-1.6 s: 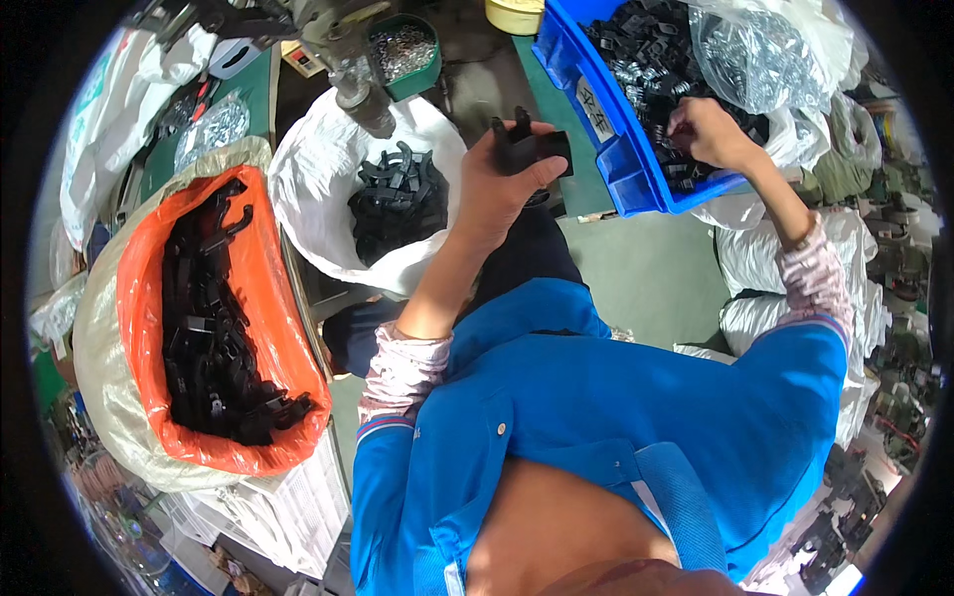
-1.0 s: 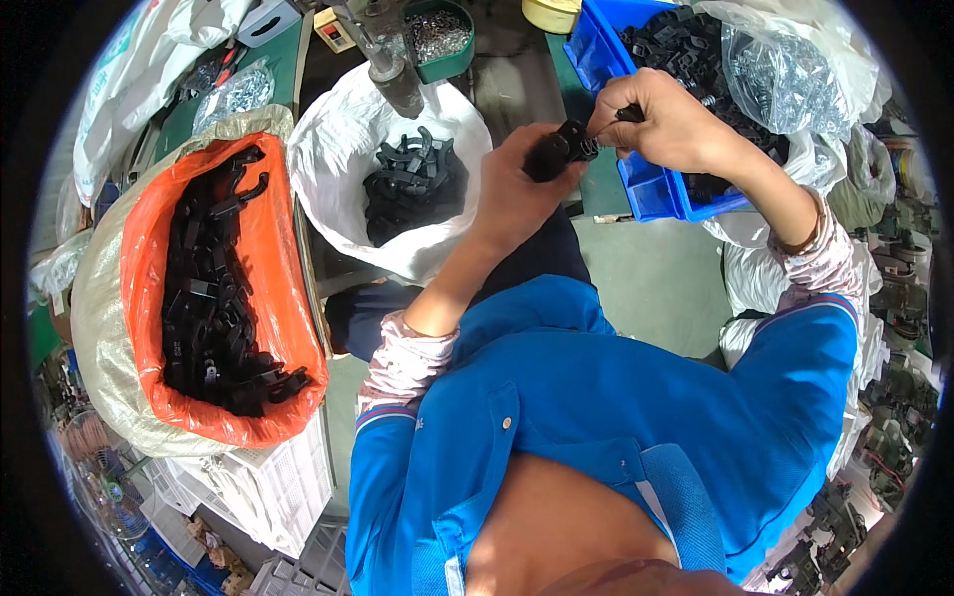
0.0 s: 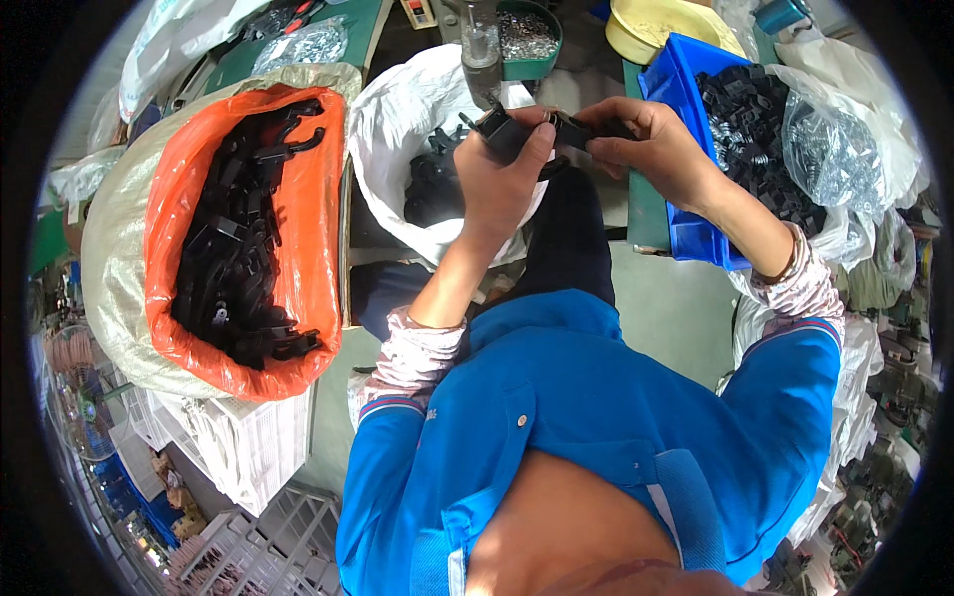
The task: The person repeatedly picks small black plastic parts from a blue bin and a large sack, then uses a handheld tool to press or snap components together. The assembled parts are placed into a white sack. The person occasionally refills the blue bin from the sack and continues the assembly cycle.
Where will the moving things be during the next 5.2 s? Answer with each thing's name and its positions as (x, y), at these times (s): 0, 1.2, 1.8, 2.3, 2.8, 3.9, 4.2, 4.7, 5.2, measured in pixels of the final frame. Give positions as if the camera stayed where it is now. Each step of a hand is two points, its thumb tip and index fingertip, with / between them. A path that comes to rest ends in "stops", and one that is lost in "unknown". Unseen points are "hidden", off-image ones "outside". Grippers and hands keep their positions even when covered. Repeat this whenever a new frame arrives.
long curved black plastic lever: (507, 140) (517, 164) (538, 177) (541, 171) (529, 147) (530, 156) (529, 159) (515, 155) (520, 148)
small black plastic clip: (575, 133) (572, 87) (572, 107) (563, 125) (561, 111) (599, 107) (592, 108) (573, 113) (557, 120)
small metal coil spring: (550, 118) (538, 103) (552, 140) hidden hidden hidden hidden hidden hidden
left hand: (548, 132)/(545, 124) (529, 152)/(538, 120) (552, 173)/(551, 131) (560, 165)/(550, 131) (547, 148)/(522, 135) (538, 163)/(515, 166) (538, 171)/(511, 171) (533, 176)/(507, 173) (531, 166)/(507, 170)
right hand: (593, 142)/(576, 122) (599, 79)/(579, 64) (584, 100)/(565, 89) (574, 120)/(563, 111) (578, 120)/(562, 115) (602, 91)/(574, 77) (594, 85)/(579, 79) (588, 124)/(574, 95) (570, 131)/(560, 102)

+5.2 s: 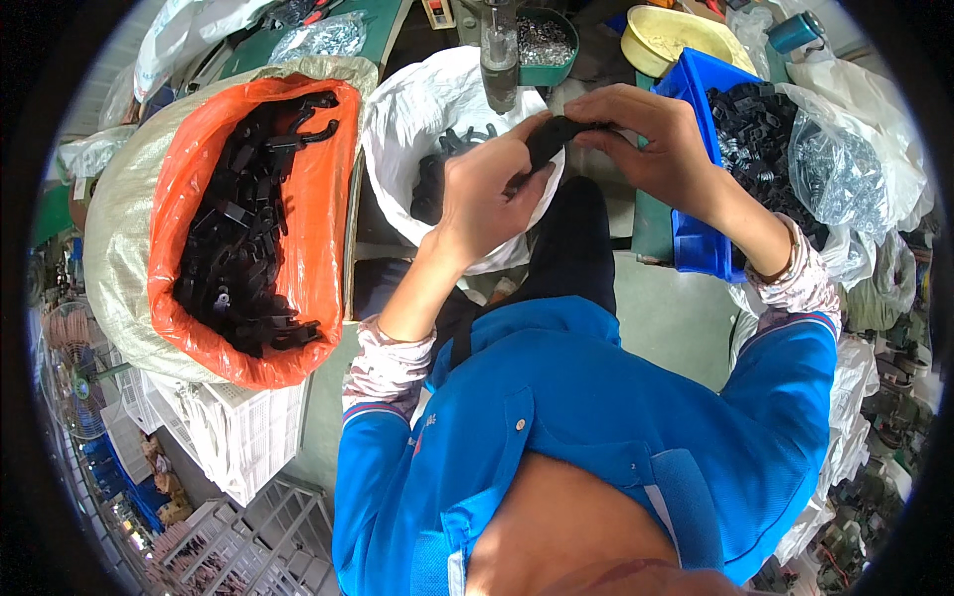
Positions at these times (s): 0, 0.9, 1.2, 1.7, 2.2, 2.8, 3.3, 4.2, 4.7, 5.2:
long curved black plastic lever: (534, 152) (468, 29) (475, 26) (472, 33) (475, 32) (476, 24) (467, 53) (461, 44) (466, 46) hidden
small black plastic clip: (572, 127) (522, 7) (522, 12) (513, 16) (521, 17) (512, 15) (513, 26) (519, 25) (519, 27) hidden
left hand: (543, 170)/(519, 172) (474, 51)/(480, 4) (485, 46)/(443, 38) (474, 54)/(435, 49) (484, 50)/(447, 42) (479, 40)/(437, 39) (462, 68)/(445, 48) (456, 68)/(443, 52) (458, 69)/(446, 50) (463, 176)/(459, 148)
right hand: (584, 138)/(576, 109) (520, 21)/outside (521, 19)/(521, 7) (509, 23)/(509, 12) (523, 23)/(522, 10) (517, 18)/(517, 12) (520, 28)/(513, 20) (535, 42)/(530, 20) (534, 44)/(537, 20) (537, 27)/(536, 16)

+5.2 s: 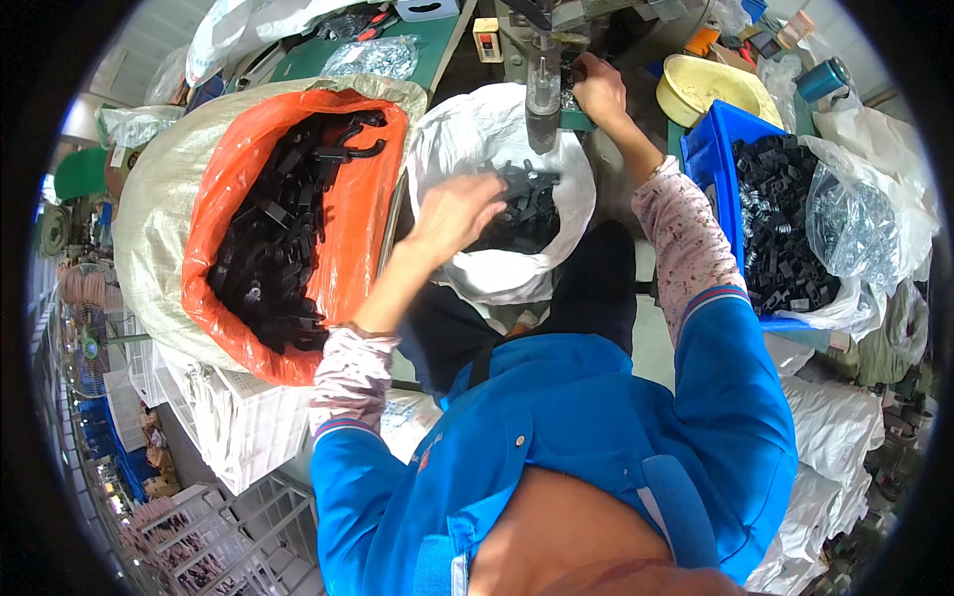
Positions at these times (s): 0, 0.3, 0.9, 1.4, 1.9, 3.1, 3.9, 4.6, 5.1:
long curved black plastic lever: hidden hidden hidden hidden (285, 216) (673, 252) (661, 254) (660, 260) (673, 259)
left hand: (500, 209)/(499, 183) (504, 259)/(507, 244) (493, 267)/(497, 258) (360, 230)/(359, 218) (294, 224)/(277, 218) (694, 261)/(692, 246) (679, 257)/(680, 245) (675, 260)/(677, 249) (690, 257)/(690, 246)
right hand: (580, 71)/(580, 60) (583, 64)/(577, 60) (554, 64)/(550, 53) (569, 98)/(566, 86) (640, 227)/(636, 216) (745, 265)/(739, 260) (750, 245)/(745, 233) (745, 258)/(743, 239) (771, 238)/(764, 226)

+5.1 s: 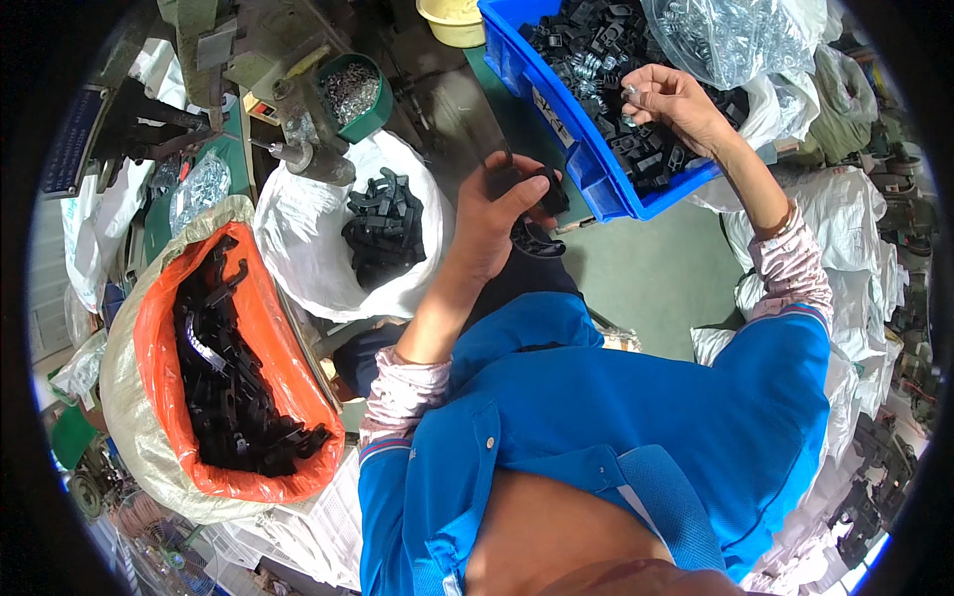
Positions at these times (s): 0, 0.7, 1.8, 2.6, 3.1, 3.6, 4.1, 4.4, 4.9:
long curved black plastic lever: (525, 194) (557, 134) (566, 128) (505, 154) (446, 206) (412, 220) (395, 220) (385, 213) (387, 210)
small black plastic clip: hidden hidden (662, 108) (593, 137) (514, 172) (461, 186) (458, 185) (449, 177) (453, 169)
small metal coil spring: (630, 94) (602, 117) (629, 107) (541, 140) (496, 173) (443, 193) (431, 193) (430, 187) (429, 178)
left hand: (540, 181)/(536, 167) (601, 132)/(588, 116) (609, 144)/(592, 117) (555, 161)/(526, 126) (487, 197)/(473, 178) (442, 213)/(430, 206) (433, 208)/(426, 202) (417, 194)/(419, 192) (420, 194)/(418, 185)
right hand: (634, 91)/(620, 84) (620, 115)/(604, 106) (641, 102)/(627, 90) (562, 138)/(544, 128) (515, 142)/(487, 162) (471, 184)/(451, 171) (480, 190)/(441, 170) (469, 175)/(447, 163) (472, 173)/(452, 155)

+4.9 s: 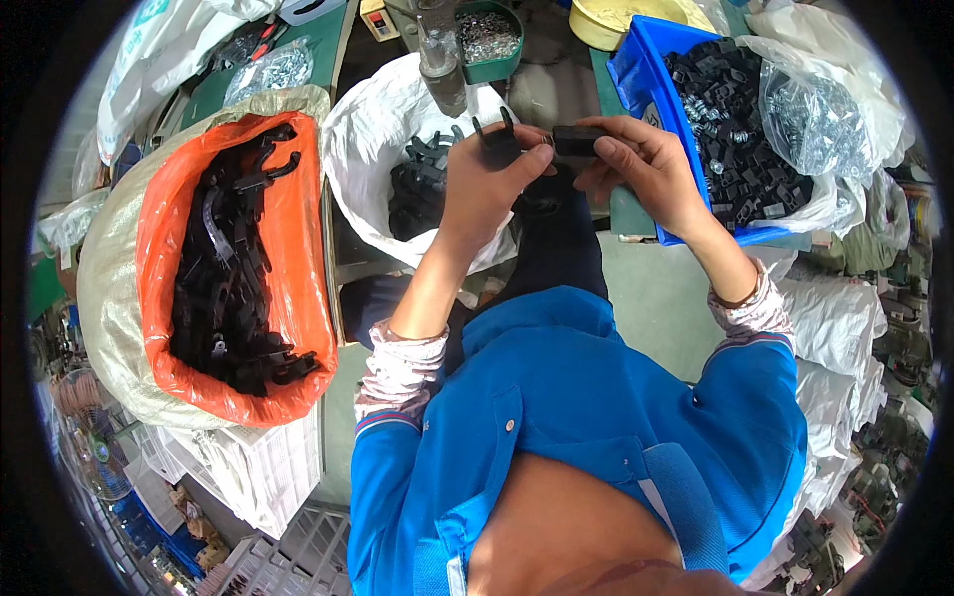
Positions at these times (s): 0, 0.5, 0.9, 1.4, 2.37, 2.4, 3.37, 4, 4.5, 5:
long curved black plastic lever: (504, 150) (503, 146) (505, 160) (510, 163) (462, 235) (460, 235) (364, 299) (381, 284) (386, 271) (385, 234)
small black plastic clip: (578, 142) (586, 134) (599, 124) (590, 128) (526, 144) (524, 144) (379, 208) (392, 209) (395, 211) (404, 201)
small metal coil spring: (557, 139) (557, 131) (576, 118) (564, 124) (505, 164) (503, 163) (383, 223) (400, 222) hidden hidden
left hand: (546, 148)/(543, 141) (544, 140)/(542, 131) (529, 143)/(533, 126) (520, 159)/(528, 123) (490, 213)/(508, 171) (488, 212)/(505, 170) (384, 267)/(381, 228) (403, 260)/(397, 226) (407, 252)/(402, 215) (419, 215)/(383, 197)
right hand: (598, 152)/(579, 129) (605, 138)/(590, 114) (626, 125)/(604, 109) (618, 138)/(596, 111) (555, 135)/(532, 110) (552, 136)/(529, 111) (399, 177)/(386, 174) (400, 181)/(398, 176) (402, 186)/(404, 182) (435, 183)/(416, 181)

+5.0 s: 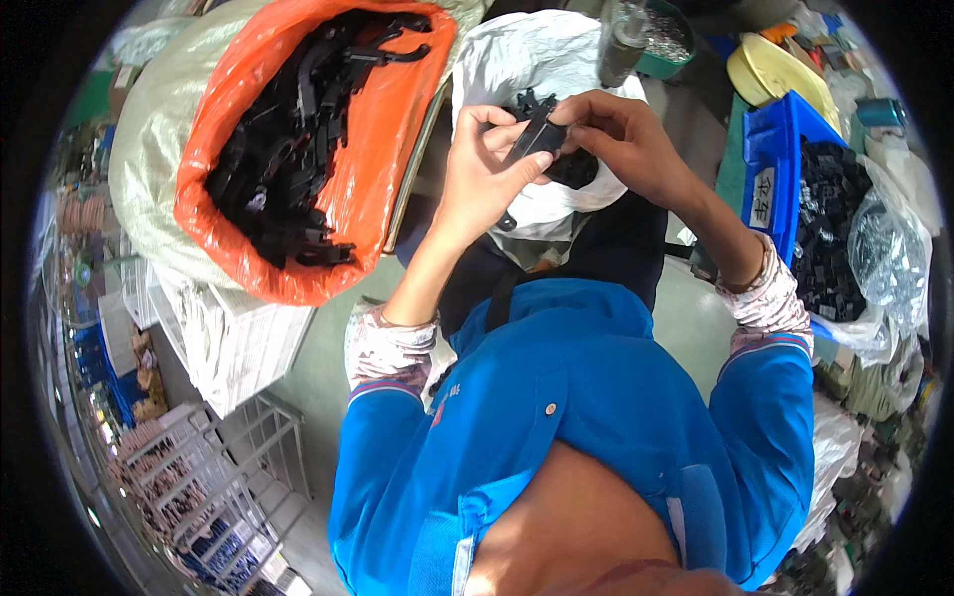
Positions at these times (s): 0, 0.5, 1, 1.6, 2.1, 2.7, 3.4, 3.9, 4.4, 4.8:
long curved black plastic lever: (522, 155) (595, 173) (527, 178) (426, 162) (359, 154) (360, 160) (362, 160) (353, 169) (353, 169) hidden
small black plastic clip: (550, 134) (628, 162) (542, 136) (427, 135) (395, 135) (367, 136) (369, 137) (372, 136) (372, 136) hidden
left hand: (543, 156)/(514, 123) (610, 181)/(591, 172) (534, 168)/(514, 173) (426, 151)/(414, 164) (370, 154)/(365, 138) (364, 167)/(360, 148) (370, 171)/(349, 137) (530, 207)/(537, 203) (661, 131)/(651, 116) (723, 62)/(707, 68)
right hand: (573, 135)/(555, 123) (776, 93)/(767, 87) (761, 103)/(757, 95) (785, 50)/(781, 50) (845, 139)/(841, 135) (861, 212)/(857, 201) (659, 342)/(654, 339) (597, 363)/(593, 363) (621, 360)/(615, 361) (647, 372)/(641, 375)

